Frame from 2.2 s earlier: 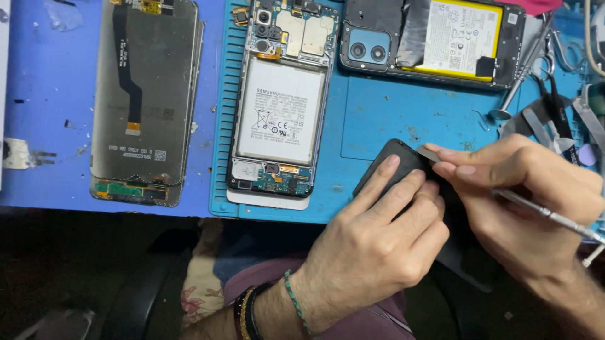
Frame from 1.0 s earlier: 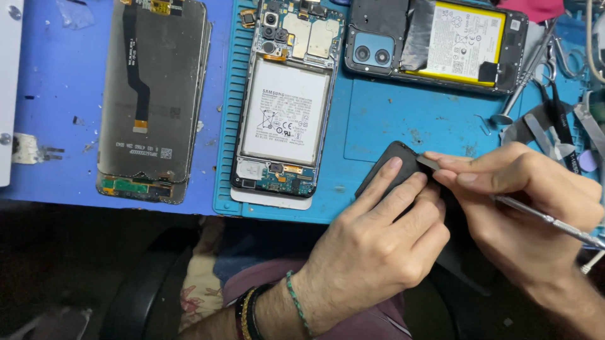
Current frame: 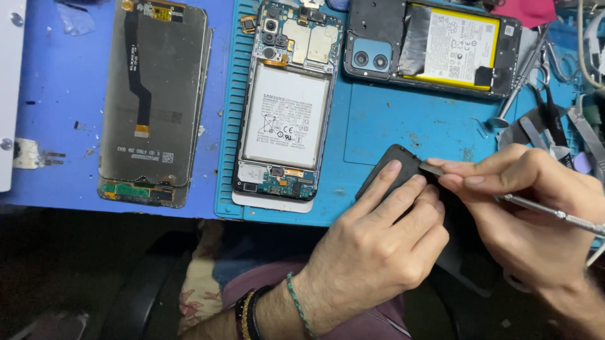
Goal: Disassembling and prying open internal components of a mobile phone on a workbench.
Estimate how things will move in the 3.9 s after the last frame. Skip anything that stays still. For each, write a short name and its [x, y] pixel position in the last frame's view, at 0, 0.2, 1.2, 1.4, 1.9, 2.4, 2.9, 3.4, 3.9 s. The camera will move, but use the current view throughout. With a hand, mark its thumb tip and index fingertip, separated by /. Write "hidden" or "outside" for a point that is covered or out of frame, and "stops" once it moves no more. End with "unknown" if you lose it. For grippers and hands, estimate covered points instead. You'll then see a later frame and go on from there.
black phone back cover: [446, 219] [448, 220] [446, 214] [448, 217] [450, 222] [457, 225] [460, 233] [465, 240] [465, 242]
metal pry tool: [556, 214] [545, 218] [550, 222] [553, 211] [541, 206] [534, 205] [532, 203] [547, 214] [545, 212]
left hand: [432, 227]/[432, 221] [433, 229]/[433, 223] [433, 226]/[432, 220] [432, 228]/[435, 216] [435, 231]/[440, 215] [440, 233]/[451, 211] [439, 233]/[457, 217] [441, 242]/[459, 223] [443, 244]/[460, 226]
right hand: [451, 186]/[488, 201] [444, 183]/[476, 195] [449, 188]/[477, 199] [446, 183]/[475, 193] [443, 183]/[471, 192] [445, 182]/[460, 187] [450, 186]/[463, 193] [458, 194]/[470, 197] [457, 197]/[470, 200]

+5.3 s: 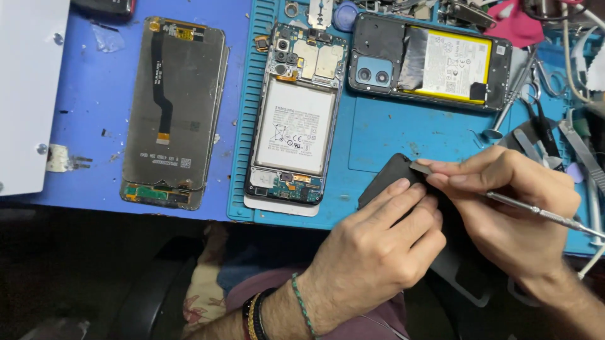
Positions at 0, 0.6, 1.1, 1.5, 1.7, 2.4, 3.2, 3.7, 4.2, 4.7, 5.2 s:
black phone back cover: [446, 229] [447, 229] [449, 229] [458, 236] [457, 236] [459, 240] [445, 240] [434, 232] stops
metal pry tool: [534, 210] [532, 211] [532, 207] [514, 213] [516, 214] [523, 218] [512, 217] [512, 209] [510, 203] [506, 210] [509, 200]
left hand: [430, 232]/[434, 223] [430, 235]/[433, 223] [435, 233]/[441, 220] [438, 230]/[454, 226] [439, 231]/[456, 227] [438, 238]/[453, 232] [428, 243]/[431, 234] [420, 240]/[421, 232] stops
right hand: [438, 187]/[465, 198] [433, 183]/[459, 198] [440, 186]/[460, 194] [442, 198]/[457, 206] [446, 198]/[458, 205] [446, 202]/[454, 205] [425, 192]/[445, 200] [420, 191]/[440, 197] [423, 188]/[449, 197] [419, 191]/[439, 197] [421, 188]/[447, 197]

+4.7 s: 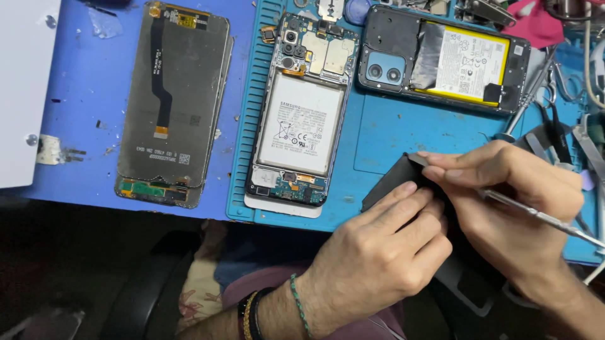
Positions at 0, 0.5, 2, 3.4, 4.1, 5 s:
black phone back cover: [450, 232] [450, 234] [446, 234] [444, 234] [456, 243] [447, 239]
metal pry tool: [533, 212] [538, 202] [537, 202] [529, 206] [546, 220] [540, 219]
left hand: [434, 238]/[438, 233] [434, 240]/[435, 235] [431, 239]/[432, 237] [430, 239]/[428, 240] [437, 243]/[442, 234] [433, 242]/[431, 244]
right hand: [435, 185]/[458, 193] [438, 181]/[468, 194] [438, 181]/[472, 195] [437, 185]/[462, 194] [446, 192]/[475, 200] [438, 184]/[469, 200]

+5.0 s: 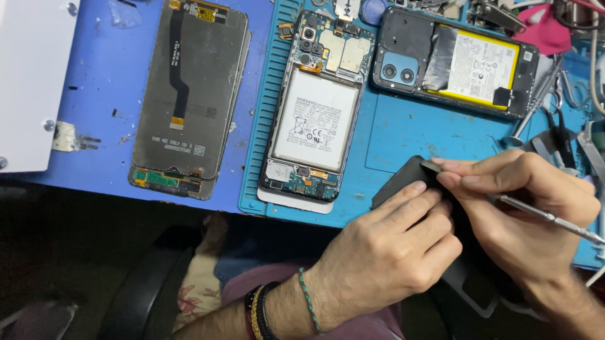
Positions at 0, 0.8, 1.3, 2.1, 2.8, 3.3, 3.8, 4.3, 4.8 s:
black phone back cover: [458, 234] [461, 236] [465, 246] [443, 294] [417, 279] [530, 307] [492, 284] [455, 264] [452, 269]
metal pry tool: [548, 217] [532, 223] [597, 202] [560, 226] [500, 154] [557, 162] outside outside outside
left hand: [443, 238]/[441, 239] [446, 237]/[443, 239] [457, 241]/[457, 241] [440, 314]/[427, 330] [368, 296]/[384, 278] [501, 317]/[501, 314] [474, 288]/[474, 281] [441, 268]/[459, 263] [444, 254]/[467, 240]
right hand: [448, 183]/[478, 198] [443, 182]/[470, 196] outside/[585, 182] [505, 235]/[494, 229] [478, 162]/[491, 150] unknown

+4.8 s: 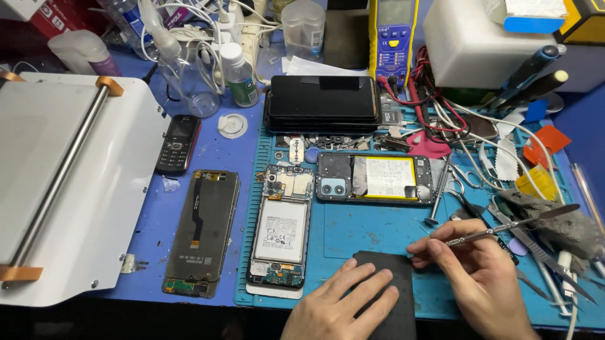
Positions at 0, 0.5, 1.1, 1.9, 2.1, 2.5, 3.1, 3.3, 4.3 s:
black phone back cover: [388, 319] [385, 322] [386, 326] [385, 333] [382, 334] [377, 329] [376, 323] [376, 325] [390, 309]
metal pry tool: [492, 231] [492, 239] [486, 239] [497, 263] [497, 273] [501, 292] [496, 293] stops
right hand: [436, 247]/[436, 238] [428, 259]/[434, 245] [426, 259]/[431, 251] [432, 268]/[450, 265] [429, 264]/[453, 268] [433, 277]/[457, 279] [428, 273]/[451, 278] [430, 280]/[453, 277] [424, 273]/[443, 288]

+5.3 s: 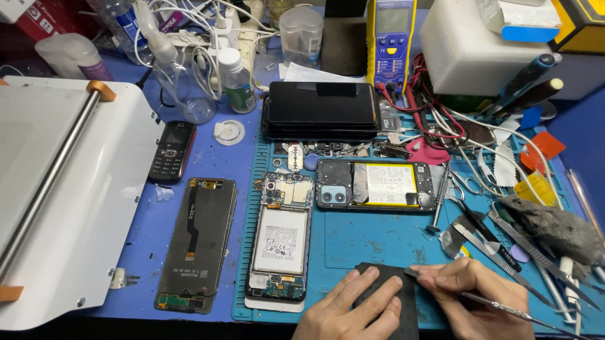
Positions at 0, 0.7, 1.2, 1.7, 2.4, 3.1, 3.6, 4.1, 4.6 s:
black phone back cover: [391, 323] [392, 324] [393, 326] [393, 329] [388, 339] stops
right hand: [424, 284]/[442, 297] [427, 284]/[449, 299] [430, 288]/[451, 301] [429, 289]/[450, 301] [425, 282]/[455, 292] stops

